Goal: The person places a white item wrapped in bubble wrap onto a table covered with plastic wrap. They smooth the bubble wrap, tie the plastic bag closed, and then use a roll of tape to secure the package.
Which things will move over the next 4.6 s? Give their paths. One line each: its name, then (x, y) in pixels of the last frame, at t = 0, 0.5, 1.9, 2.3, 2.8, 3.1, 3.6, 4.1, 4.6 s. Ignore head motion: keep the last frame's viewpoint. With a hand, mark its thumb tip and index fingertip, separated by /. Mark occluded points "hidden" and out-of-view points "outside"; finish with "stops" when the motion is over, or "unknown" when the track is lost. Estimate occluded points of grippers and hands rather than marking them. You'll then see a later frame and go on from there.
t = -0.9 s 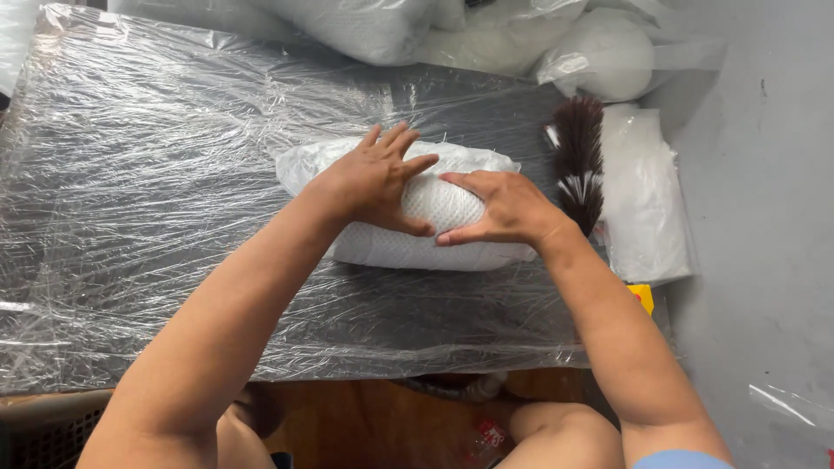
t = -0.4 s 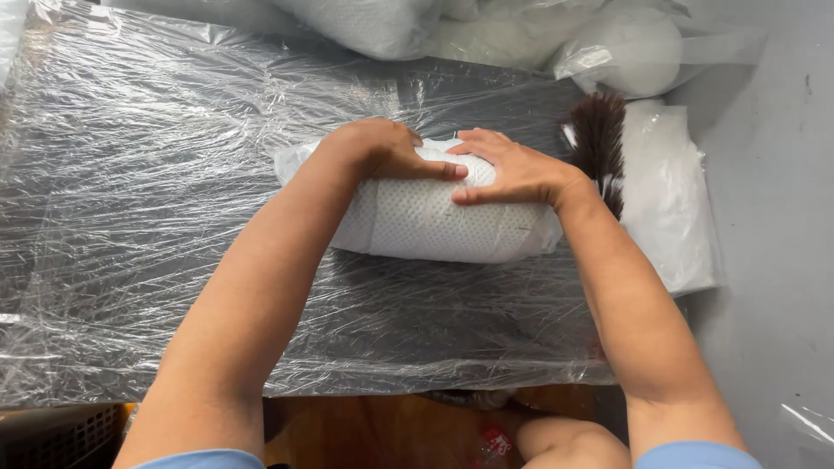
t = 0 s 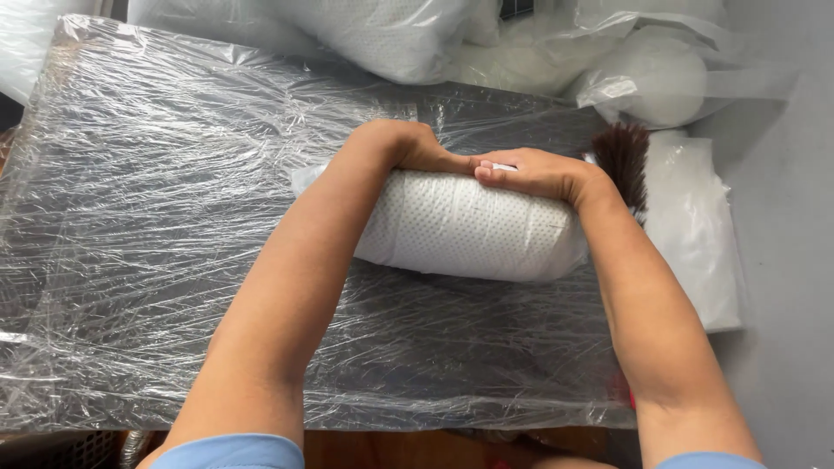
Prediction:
white pillow in clear plastic bag: (450, 221) (445, 211) (449, 308) (441, 300) (438, 291) (438, 291) (441, 313) (452, 329) (458, 308)
left hand: (490, 177)/(430, 168) (486, 152)/(428, 154) (440, 390)/(435, 280) (440, 392)/(436, 283) (441, 391)/(441, 276) (444, 386)/(432, 273) (435, 375)/(430, 284) (415, 402)/(465, 302) (430, 375)/(462, 302)
right hand: (465, 169)/(461, 167) (460, 151)/(463, 165) (477, 310)/(490, 281) (449, 298)/(465, 219) (451, 264)/(461, 233) (460, 266)/(460, 234) (425, 400)/(460, 255) (444, 386)/(465, 290) (469, 366)/(472, 302)

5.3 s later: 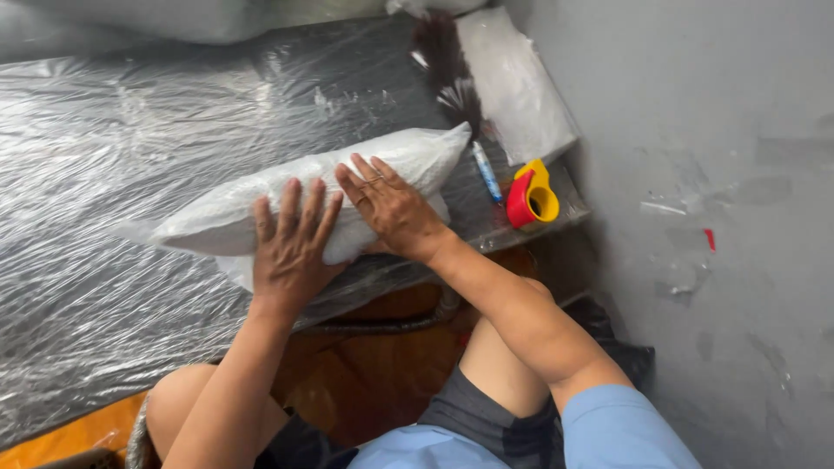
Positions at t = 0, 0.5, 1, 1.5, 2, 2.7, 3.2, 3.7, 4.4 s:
white pillow in clear plastic bag: (326, 206) (326, 213) (325, 216) (314, 222) (309, 225) (312, 222) (325, 202) (312, 213) (310, 208)
red and yellow tape dispenser: (530, 197) (530, 197) (528, 192) (507, 167) (316, 187) (309, 196) (310, 241) (379, 334) (378, 313)
left hand: (345, 262)/(338, 193) (350, 258)/(353, 213) (335, 255)/(348, 220) (328, 248)/(343, 219) (334, 248)/(341, 216) (327, 242)/(324, 205) (348, 256)/(320, 192) (308, 230)/(314, 194) (344, 280)/(310, 195)
right hand: (358, 246)/(336, 179) (459, 192)/(472, 161) (514, 209)/(534, 206) (548, 149)/(524, 174) (339, 134)/(346, 160) (322, 147)/(327, 171) (331, 229)/(329, 240) (393, 356)/(394, 337) (390, 305)/(386, 324)

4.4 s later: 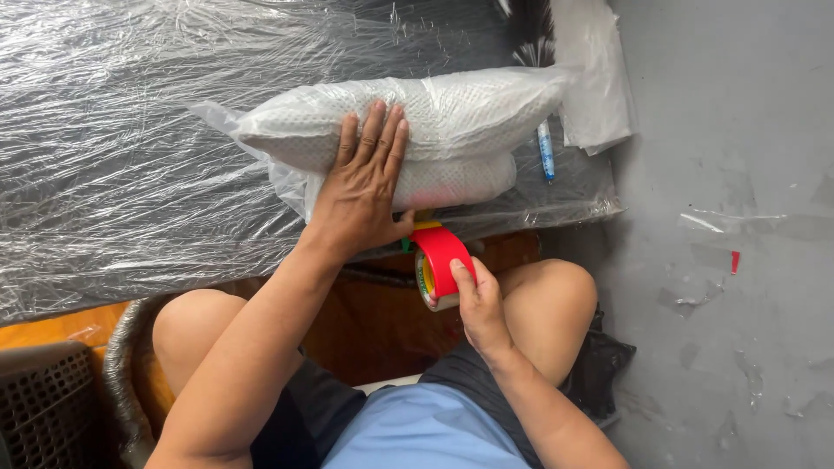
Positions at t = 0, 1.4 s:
red and yellow tape dispenser: (440, 263) (582, 186)
right hand: (454, 258)/(444, 275) (567, 196)/(585, 194)

